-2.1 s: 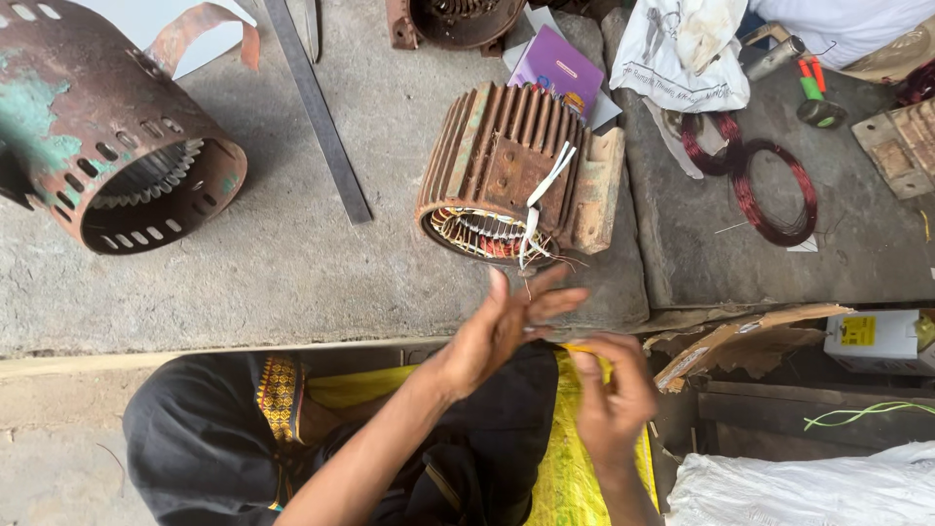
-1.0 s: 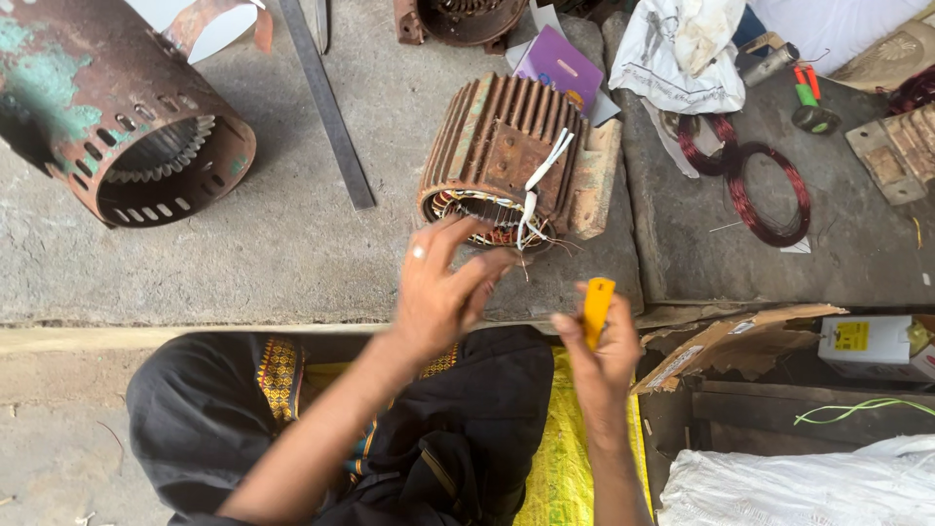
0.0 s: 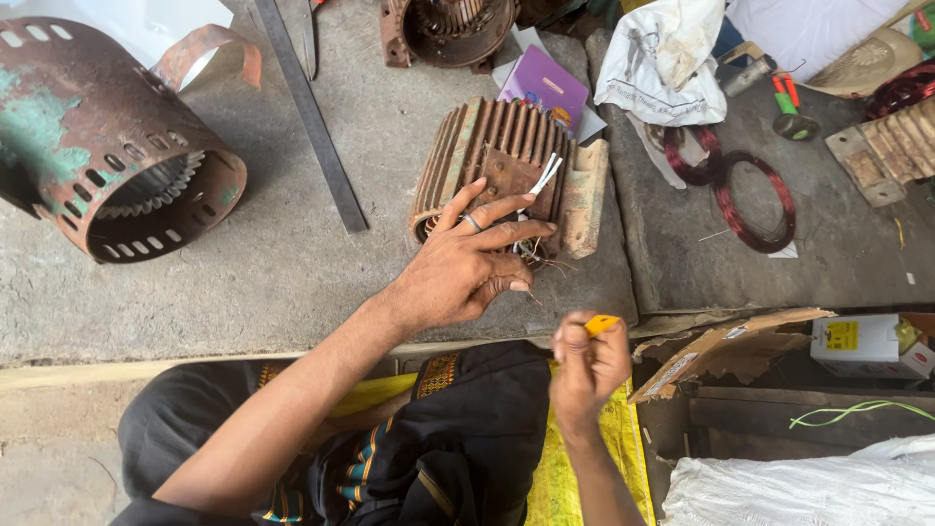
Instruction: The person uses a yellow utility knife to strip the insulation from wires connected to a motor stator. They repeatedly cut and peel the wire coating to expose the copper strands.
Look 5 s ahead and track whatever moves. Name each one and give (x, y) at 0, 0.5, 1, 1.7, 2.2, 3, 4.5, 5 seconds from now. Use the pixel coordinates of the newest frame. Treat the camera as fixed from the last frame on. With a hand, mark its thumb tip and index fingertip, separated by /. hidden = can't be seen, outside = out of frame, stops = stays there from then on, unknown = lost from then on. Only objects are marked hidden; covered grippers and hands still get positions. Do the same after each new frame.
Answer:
yellow utility knife: (600, 324) (540, 292) (555, 293) (590, 305) (497, 389) (587, 299) (641, 263) (657, 247)
left hand: (512, 289)/(523, 288) (505, 288)/(518, 283) (518, 289)/(524, 281) (530, 289)/(530, 278) (536, 286)/(529, 278) (559, 296)/(563, 284) (560, 278)/(579, 266) (559, 278)/(577, 262)
right hand: (571, 321)/(573, 312) (524, 292)/(543, 291) (563, 295)/(560, 284) (595, 327)/(588, 321) (534, 372)/(536, 360) (562, 290)/(561, 284) (628, 286)/(629, 285) (625, 284)/(616, 284)

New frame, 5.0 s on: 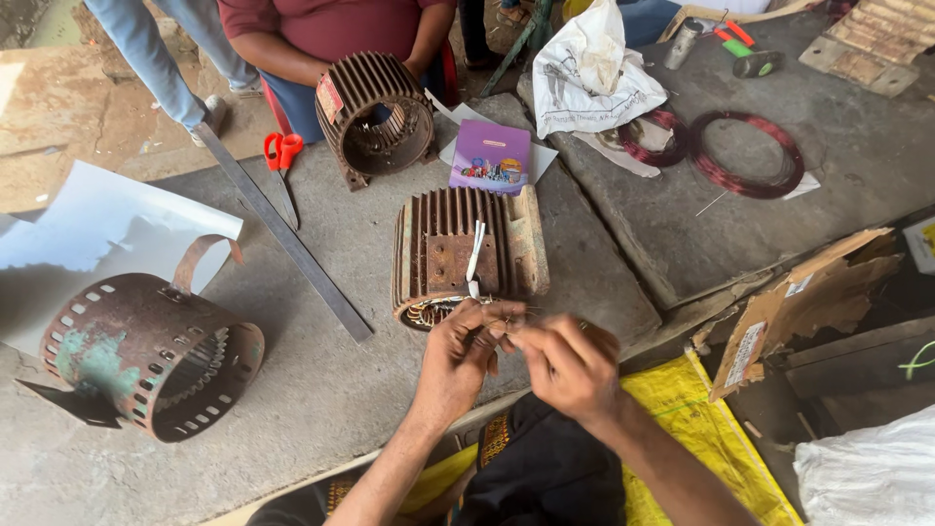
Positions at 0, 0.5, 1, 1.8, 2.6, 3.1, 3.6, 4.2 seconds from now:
yellow utility knife: (569, 268) (574, 249) (577, 247) (581, 242) (551, 268) (567, 251) (493, 324) hidden
right hand: (555, 313)/(543, 317) (579, 276)/(577, 284) (544, 311)/(539, 313) (561, 291)/(547, 296) (563, 274)/(561, 277) (565, 287)/(560, 296) (556, 288)/(549, 300) (543, 301)/(537, 306)

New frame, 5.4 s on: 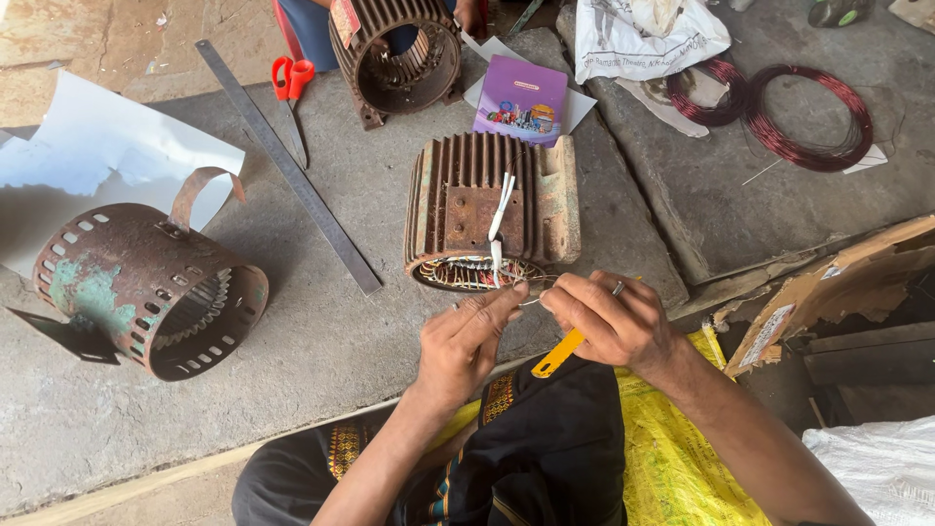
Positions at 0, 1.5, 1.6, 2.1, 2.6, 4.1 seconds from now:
yellow utility knife: (560, 352) (622, 243) (509, 320) (561, 279) (617, 234) (536, 336)
left hand: (507, 311)/(518, 283) (508, 324)/(538, 292) (520, 321)/(540, 287) (515, 323)/(540, 285) (507, 320)/(537, 280) (510, 303)/(512, 290)
right hand: (559, 299)/(551, 289) (609, 273)/(609, 281) (564, 302)/(565, 310) (577, 288)/(576, 298) (597, 293)/(596, 300) (559, 295)/(544, 289)

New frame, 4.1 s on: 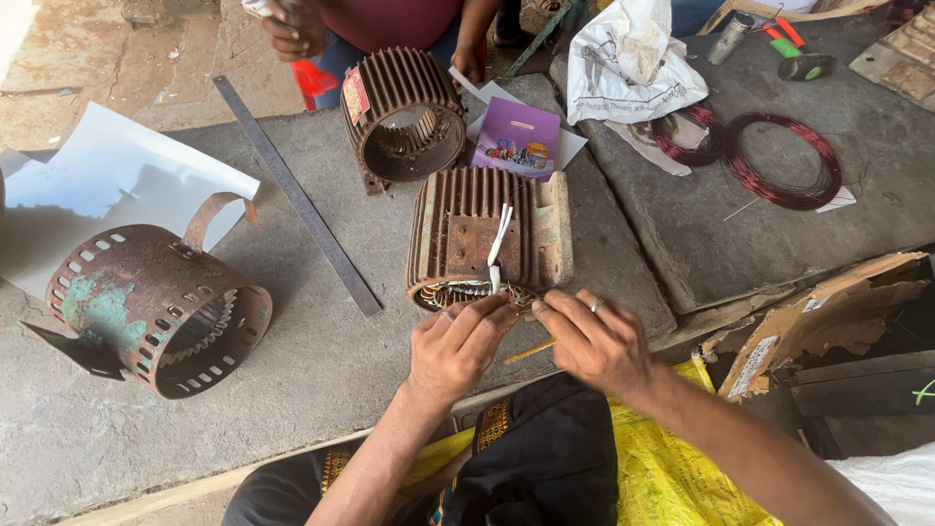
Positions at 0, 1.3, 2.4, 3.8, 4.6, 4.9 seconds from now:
yellow utility knife: (532, 351) (559, 328) (492, 314) (584, 293) (519, 317) (541, 289)
left hand: (508, 318)/(509, 304) (495, 328)/(511, 316) (502, 312)/(524, 289) (527, 324)/(551, 291) (504, 306)/(528, 285) (508, 310)/(529, 284)
right hand: (553, 312)/(539, 306) (537, 323)/(533, 319) (521, 314)/(527, 309) (553, 294)/(555, 278) (533, 318)/(535, 318) (549, 311)/(539, 313)

